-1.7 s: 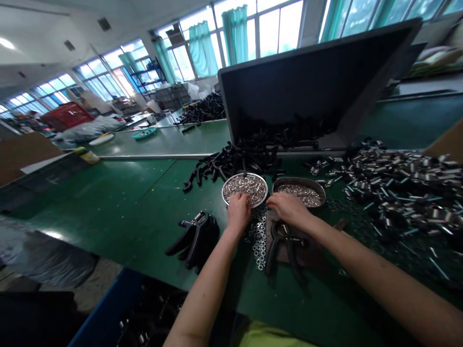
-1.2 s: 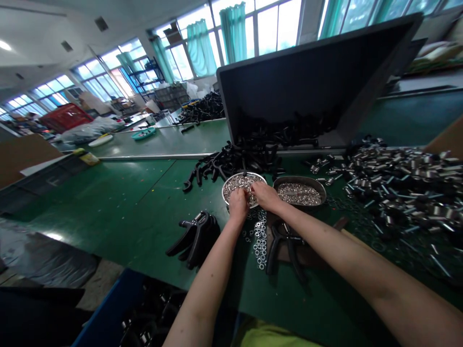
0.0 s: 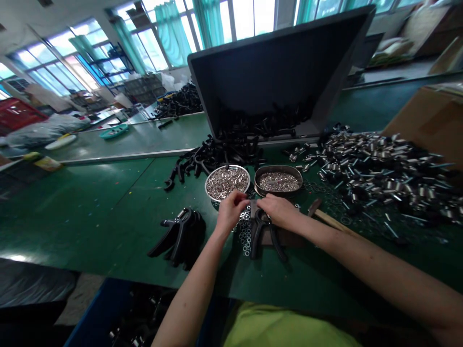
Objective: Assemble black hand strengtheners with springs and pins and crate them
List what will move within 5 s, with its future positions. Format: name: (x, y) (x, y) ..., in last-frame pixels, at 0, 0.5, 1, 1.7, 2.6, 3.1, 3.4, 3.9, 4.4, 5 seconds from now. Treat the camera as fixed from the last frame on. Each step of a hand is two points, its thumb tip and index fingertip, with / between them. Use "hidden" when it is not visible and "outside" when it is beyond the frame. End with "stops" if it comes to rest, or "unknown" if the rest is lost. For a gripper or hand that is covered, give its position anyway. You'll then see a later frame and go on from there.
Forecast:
wooden-handled hammer: (343, 228) (367, 242) (370, 248) (321, 234) (366, 256) (324, 210) stops
left hand: (248, 201)/(247, 198) (266, 220)/(269, 219) (269, 225)/(269, 222) (264, 232)/(264, 216) (260, 233)/(264, 221) (286, 246)/(280, 229) (266, 221)/(264, 214) (272, 187)/(271, 184) (275, 182)/(271, 182) (258, 214)/(252, 216)
right hand: (266, 208)/(259, 210) (332, 225)/(338, 224) (334, 228)/(342, 231) (307, 213)/(296, 212) (326, 234)/(317, 219) (294, 187)/(291, 189) (277, 191)/(277, 188) (286, 175)/(283, 177) (281, 205)/(279, 207) (276, 206)/(274, 209)

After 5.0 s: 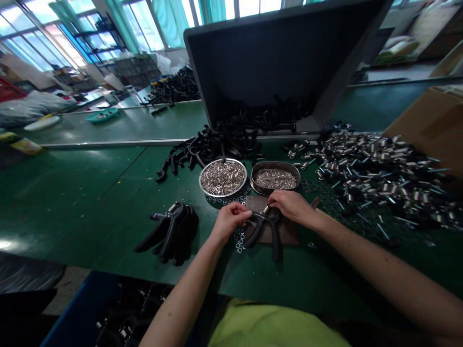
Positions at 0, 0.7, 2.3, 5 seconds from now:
wooden-handled hammer: (317, 204) hidden (318, 229) hidden
stack of black hand strengtheners: (171, 231) (171, 231) (171, 231) (157, 230)
left hand: (254, 212)/(247, 213) (264, 215)/(258, 215) (274, 223)/(267, 216) (152, 257)/(168, 232)
right hand: (272, 203)/(270, 206) (271, 204)/(269, 204) (302, 220)/(294, 214) (157, 250)/(153, 214)

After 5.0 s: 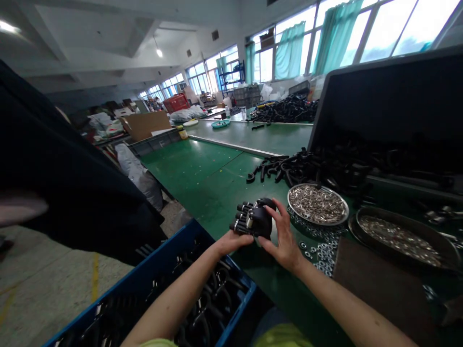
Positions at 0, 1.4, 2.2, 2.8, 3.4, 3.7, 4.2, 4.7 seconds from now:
stack of black hand strengtheners: (255, 220) (263, 235) outside outside outside outside outside outside
left hand: (255, 239)/(260, 226) (279, 265)/(279, 243) outside outside outside outside outside outside/(116, 339)
right hand: (259, 236)/(266, 207) (263, 253)/(279, 218) (245, 291)/(235, 272) (245, 290)/(237, 273) (246, 289)/(238, 274) stops

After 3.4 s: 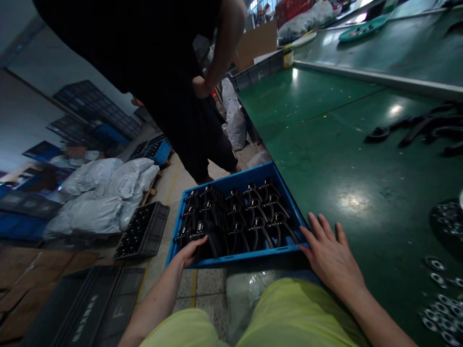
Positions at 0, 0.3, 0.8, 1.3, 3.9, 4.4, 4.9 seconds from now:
left hand: (209, 236)/(213, 238) (209, 234)/(213, 240) (208, 224)/(201, 229) (221, 219)/(214, 207) (390, 225)/(398, 217) (389, 225)/(398, 220) (430, 183)/(428, 175)

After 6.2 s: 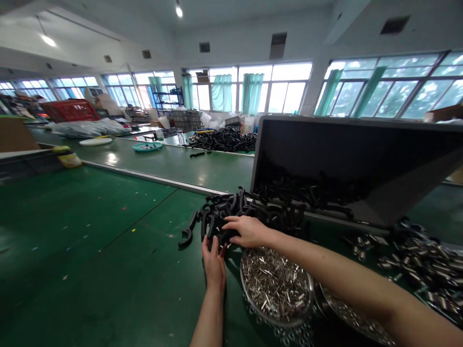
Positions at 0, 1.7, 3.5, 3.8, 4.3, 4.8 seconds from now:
bunch of black plastic handles: (214, 233) (215, 235) (217, 234) (218, 233) (221, 233) (224, 233)
right hand: (231, 238)/(222, 227) (252, 213)/(250, 208) (286, 208)/(284, 207) (240, 196)/(241, 192) (238, 200)/(239, 197) (250, 196)/(251, 193)

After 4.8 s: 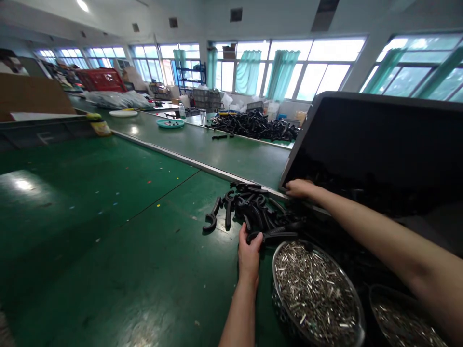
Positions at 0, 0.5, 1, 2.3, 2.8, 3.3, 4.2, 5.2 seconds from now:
large gray plastic bin: (391, 166) (391, 166) (391, 166) (391, 166) (407, 166) (425, 166) (434, 168) (425, 167)
bunch of black plastic handles: (252, 227) (245, 226) (234, 224) (234, 230) stops
left hand: (260, 233)/(246, 223) (253, 233)/(244, 224) (240, 229)/(228, 221) (242, 231)/(231, 229) stops
right hand: (283, 191)/(283, 187) (237, 200)/(241, 186) (250, 207)/(242, 196) (309, 199)/(305, 195) unknown

